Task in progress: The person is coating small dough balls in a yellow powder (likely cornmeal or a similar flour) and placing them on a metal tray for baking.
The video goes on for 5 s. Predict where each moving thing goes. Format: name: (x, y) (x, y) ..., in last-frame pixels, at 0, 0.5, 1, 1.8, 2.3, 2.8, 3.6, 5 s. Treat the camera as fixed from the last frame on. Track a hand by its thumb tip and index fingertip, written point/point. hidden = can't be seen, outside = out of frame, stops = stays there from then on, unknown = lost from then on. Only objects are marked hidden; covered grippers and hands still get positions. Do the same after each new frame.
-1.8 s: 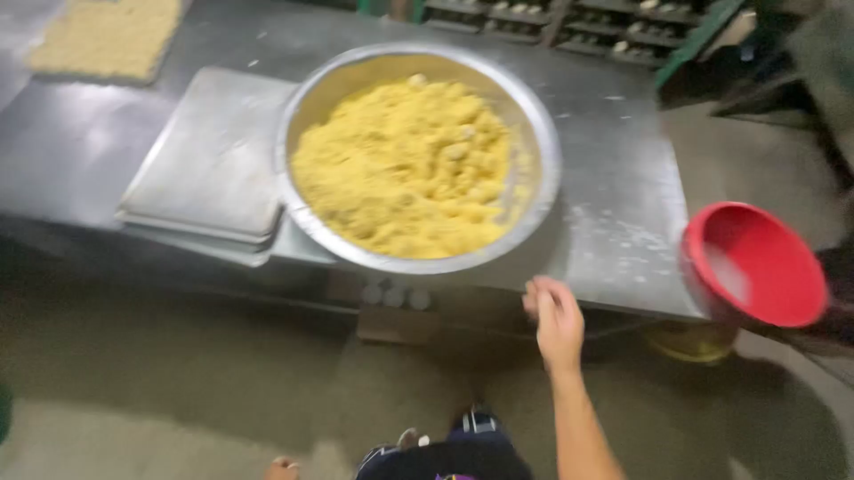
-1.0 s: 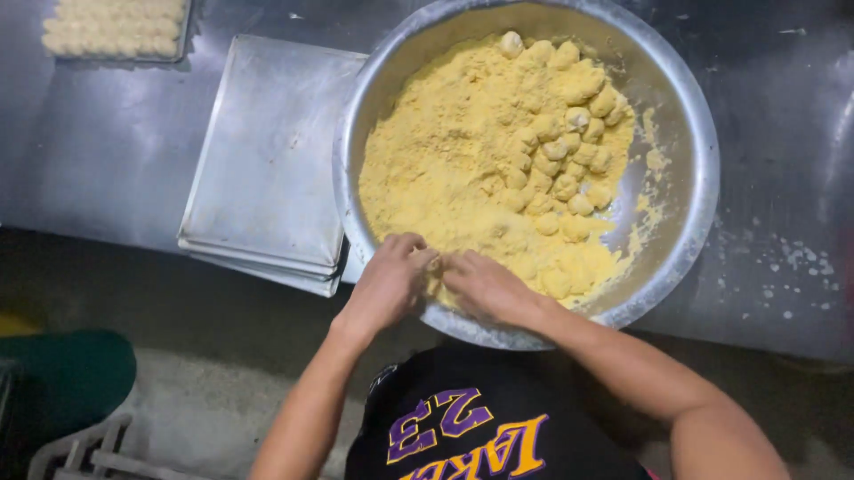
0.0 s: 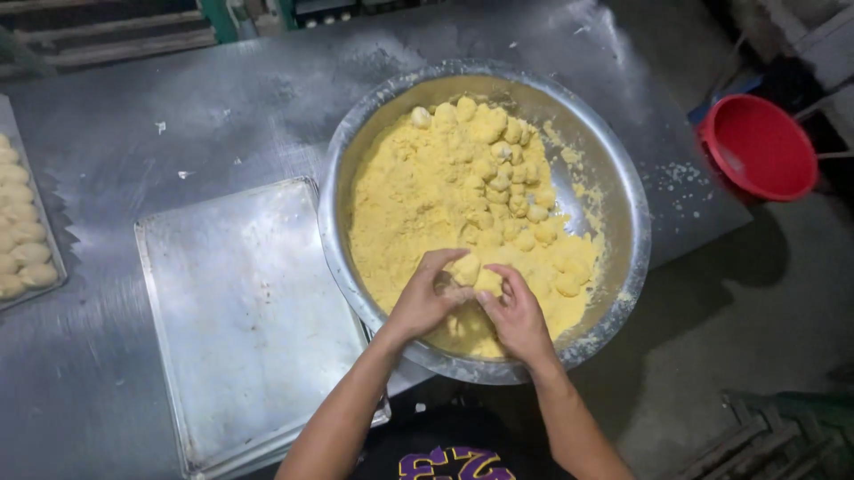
coated dough ball: (464, 269) (450, 252) (336, 248) (161, 243) (169, 227) (159, 249) stops
coated dough ball: (488, 283) (498, 255) (563, 254) (246, 251) (217, 209) (218, 230) stops
coated dough ball: hidden hidden hidden hidden hidden hidden (555, 291) (523, 263)
left hand: (468, 285)/(464, 248) (461, 253)/(447, 240) (490, 271)/(488, 235) (160, 241)/(147, 234) (172, 235)/(147, 220) (138, 287)/(93, 274) (504, 293)/(518, 264) (511, 271)/(509, 247)
right hand: (480, 294)/(485, 268) (496, 261)/(504, 241) (560, 262)/(577, 245) (226, 259)/(233, 231) (203, 217)/(197, 194) (266, 239)/(269, 208) (553, 303)/(553, 284) (519, 279)/(529, 245)

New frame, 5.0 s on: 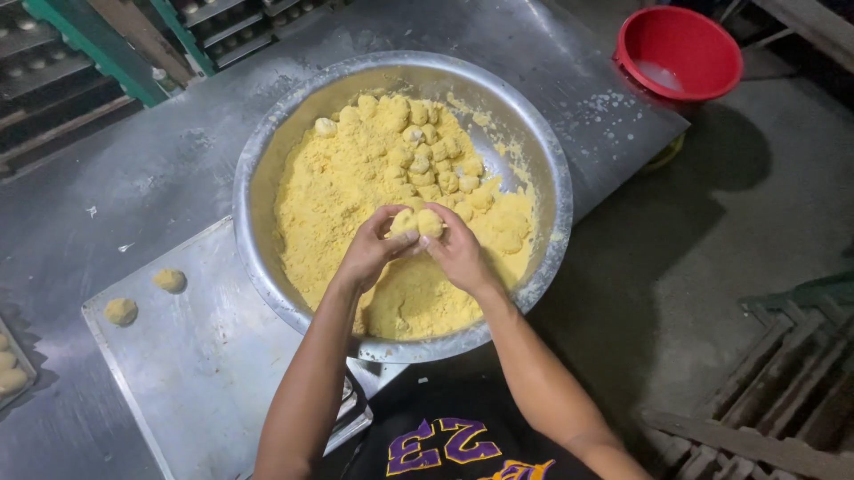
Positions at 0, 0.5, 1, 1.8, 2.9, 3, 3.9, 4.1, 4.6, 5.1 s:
coated dough ball: (428, 223) (440, 210) (389, 214) (182, 241) (196, 250) stops
coated dough ball: (403, 224) (378, 215) (363, 231) (114, 342) (122, 354) stops
coated dough ball: hidden hidden hidden hidden hidden hidden (458, 223) (437, 220) (426, 220) (432, 224)
coated dough ball: hidden hidden hidden hidden hidden hidden (549, 201) (489, 210) (465, 215) (456, 216)
left hand: (412, 232)/(411, 211) (384, 216)/(378, 206) (365, 236)/(351, 218) (123, 346)/(95, 336) (98, 398)/(64, 390) (155, 367)/(130, 357) (459, 232)/(465, 206) (442, 237)/(450, 208) (438, 221)/(424, 192) (445, 235)/(425, 211)
right hand: (423, 238)/(425, 204) (430, 218)/(447, 197) (387, 231)/(386, 193) (180, 247)/(178, 225) (532, 224)/(534, 209) (519, 229)/(513, 213) (541, 205)/(552, 187) (481, 219)/(489, 197) (460, 225)/(462, 200) (457, 221)/(456, 200)

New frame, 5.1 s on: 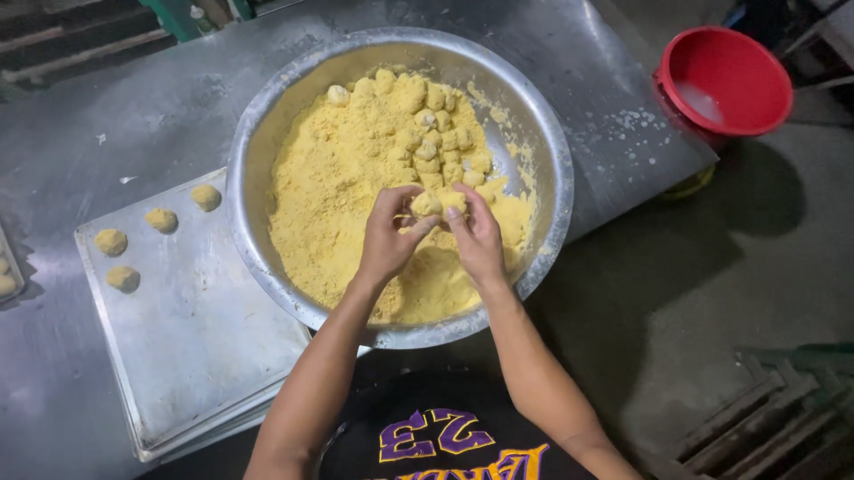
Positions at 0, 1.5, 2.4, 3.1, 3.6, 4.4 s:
coated dough ball: (426, 205) (162, 232) (183, 243) stops
coated dough ball: (452, 203) (218, 214) (227, 217) stops
coated dough ball: hidden hidden hidden hidden (466, 177) (435, 197)
coated dough ball: hidden hidden hidden (532, 184) (489, 183) (450, 188)
left hand: (436, 219)/(422, 191) (173, 231)/(154, 221) (144, 269)/(120, 249) (503, 241)/(503, 217) (473, 186)/(477, 164) (437, 210)/(440, 181)
right hand: (450, 207)/(454, 186) (197, 217)/(203, 199) (470, 188)/(478, 167) (521, 189)/(542, 166) (512, 189)/(536, 166) (460, 196)/(456, 174)

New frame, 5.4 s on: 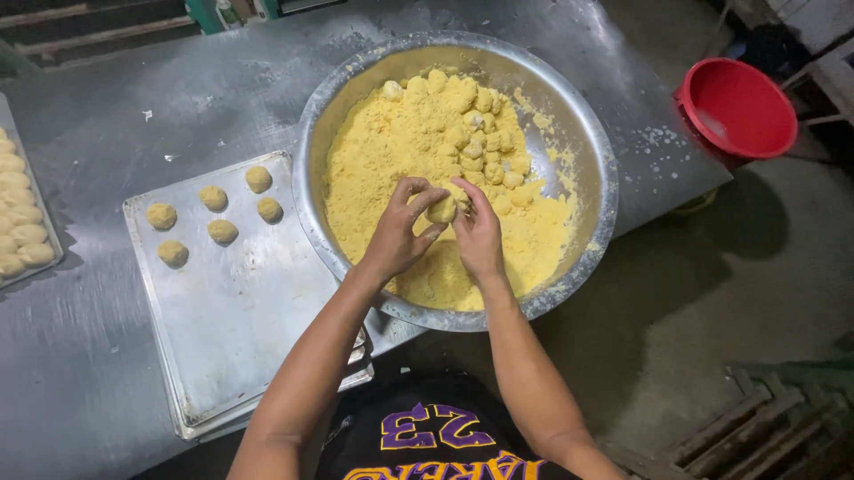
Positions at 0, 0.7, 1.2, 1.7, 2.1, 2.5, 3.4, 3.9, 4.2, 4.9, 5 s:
coated dough ball: (439, 208) (367, 216) (176, 283) (189, 282) (191, 299) stops
coated dough ball: (458, 197) (313, 235) (217, 260) (228, 262) (238, 276) stops
coated dough ball: hidden hidden hidden hidden hidden hidden hidden hidden (491, 247) (494, 213) (469, 213)
coated dough ball: hidden hidden hidden hidden hidden hidden hidden (515, 187) (450, 209) (421, 227) (427, 223)
left hand: (441, 230)/(443, 193) (371, 227)/(361, 203) (172, 281)/(154, 274) (185, 280)/(162, 279) (182, 292)/(147, 288) (364, 251)/(353, 225) (509, 205)/(514, 193) (520, 196)/(516, 175) (464, 205)/(456, 200) (431, 231)/(419, 212) (434, 229)/(424, 209)
right hand: (452, 212)/(454, 180) (456, 189)/(460, 183) (195, 275)/(193, 246) (203, 276)/(209, 256) (370, 199)/(374, 185) (521, 196)/(506, 171) (524, 274)/(499, 252) (516, 273)/(513, 244) (510, 251)/(495, 236) (483, 223)/(484, 202) (469, 218)/(475, 198)

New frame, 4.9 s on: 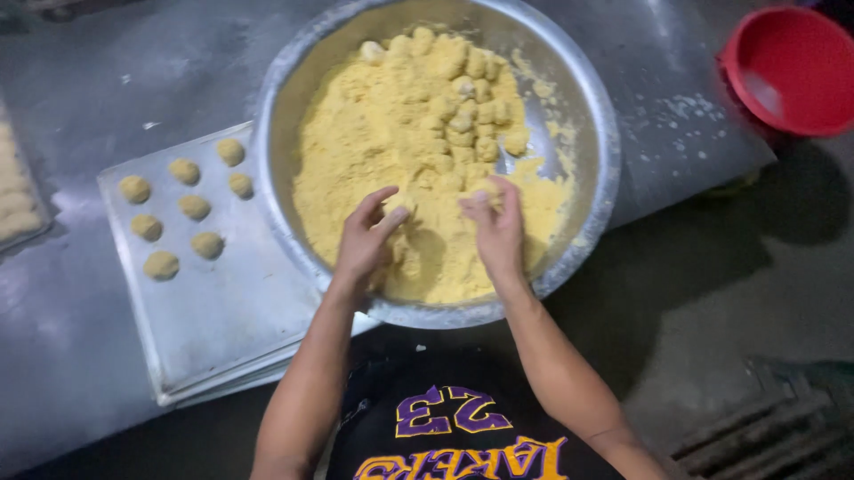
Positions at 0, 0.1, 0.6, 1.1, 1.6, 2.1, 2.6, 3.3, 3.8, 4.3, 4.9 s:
coated dough ball: (486, 195) (458, 193) (487, 194) (270, 262) (284, 208) (274, 230) stops
coated dough ball: (398, 207) (413, 201) (413, 200) (214, 293) (220, 290) (191, 290) (191, 296) (191, 306) stops
coated dough ball: hidden hidden hidden hidden hidden hidden hidden hidden (443, 207) (474, 204) (457, 194)
coated dough ball: hidden hidden hidden hidden hidden hidden hidden hidden (559, 203) (519, 211) (539, 194)
left hand: (405, 212)/(397, 190) (413, 210)/(407, 186) (399, 215)/(392, 193) (181, 292)/(162, 288) (186, 299)/(169, 285) (183, 288)/(158, 286) (228, 287)/(198, 274) (387, 259)/(389, 231) (460, 216)/(440, 194) (485, 213)/(467, 190) (464, 208)/(456, 181)
right hand: (463, 207)/(469, 183) (446, 200)/(457, 178) (454, 206)/(461, 186) (223, 270)/(231, 246) (251, 221)/(254, 201) (378, 178)/(381, 159) (543, 158)/(533, 132) (488, 169)/(509, 150) (542, 204)/(557, 189) (505, 215)/(512, 197) (512, 213)/(526, 181)

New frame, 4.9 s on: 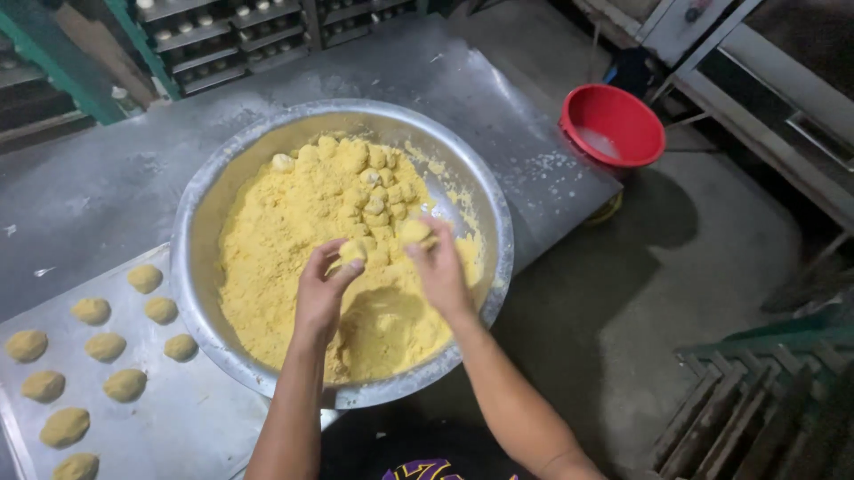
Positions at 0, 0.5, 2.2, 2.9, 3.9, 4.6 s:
coated dough ball: (352, 253) (270, 309) hidden (178, 404) stops
coated dough ball: (415, 232) (378, 258) hidden (221, 368) stops
left hand: (359, 263)/(347, 242) (280, 321)/(269, 294) unknown
right hand: (399, 253)/(402, 225) (374, 262)/(381, 243) (388, 225)/(407, 200) (436, 232)/(433, 216) (437, 292)/(423, 274) (379, 294)/(373, 264)

